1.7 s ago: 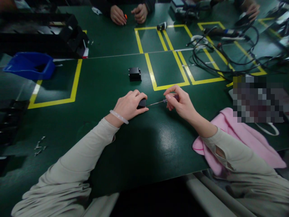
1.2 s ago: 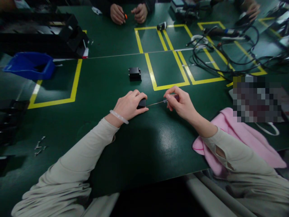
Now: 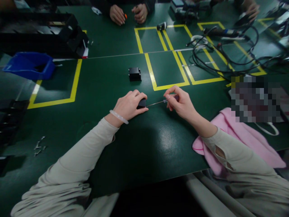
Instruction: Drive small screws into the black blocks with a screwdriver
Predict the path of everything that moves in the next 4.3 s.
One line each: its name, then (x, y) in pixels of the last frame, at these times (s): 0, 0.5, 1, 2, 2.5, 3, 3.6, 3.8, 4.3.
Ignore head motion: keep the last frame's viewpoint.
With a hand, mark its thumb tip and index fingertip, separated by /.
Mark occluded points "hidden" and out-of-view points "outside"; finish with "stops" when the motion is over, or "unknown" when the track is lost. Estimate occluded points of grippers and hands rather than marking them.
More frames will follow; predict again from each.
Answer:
small screwdriver: (164, 101) (164, 101) (164, 101) (152, 91) (148, 92) (148, 95) (151, 97) (151, 97) (155, 95)
left hand: (147, 109)/(145, 100) (147, 109)/(145, 100) (147, 109)/(145, 100) (147, 109)/(147, 100) (145, 110)/(145, 98) (146, 106)/(144, 106) stops
right hand: (164, 95)/(166, 97) (164, 97)/(167, 94) (164, 97)/(166, 96) (147, 92)/(150, 89) (142, 91)/(145, 92) (144, 93)/(146, 92) (146, 97)/(147, 96) (147, 97)/(148, 97) (151, 94)/(149, 94)

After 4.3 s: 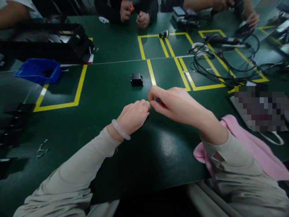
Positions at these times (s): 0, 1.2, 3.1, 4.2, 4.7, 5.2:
small screwdriver: (156, 102) (154, 96) (151, 97) stops
left hand: (148, 112)/(147, 110) (139, 125)/(140, 124) unknown
right hand: (152, 101)/(150, 100) (152, 90)/(150, 90) (145, 91)/(152, 95) (145, 91)/(151, 94) (145, 90)/(151, 94) (145, 90)/(149, 92)

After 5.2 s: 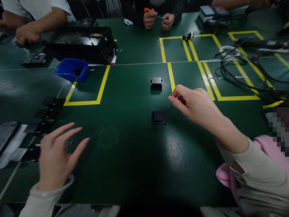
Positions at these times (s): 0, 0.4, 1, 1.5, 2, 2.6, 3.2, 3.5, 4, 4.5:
left hand: (97, 138)/(93, 125) (164, 126)/(163, 107) (166, 123)/(164, 112) stops
right hand: (170, 98)/(173, 100) (171, 98)/(172, 99) (173, 101)/(172, 97) (173, 100)/(173, 98) (173, 101)/(172, 98) (173, 101)/(171, 99) (174, 100)/(173, 98) (174, 102)/(170, 95) (173, 102)/(172, 101) (175, 102)/(172, 98)

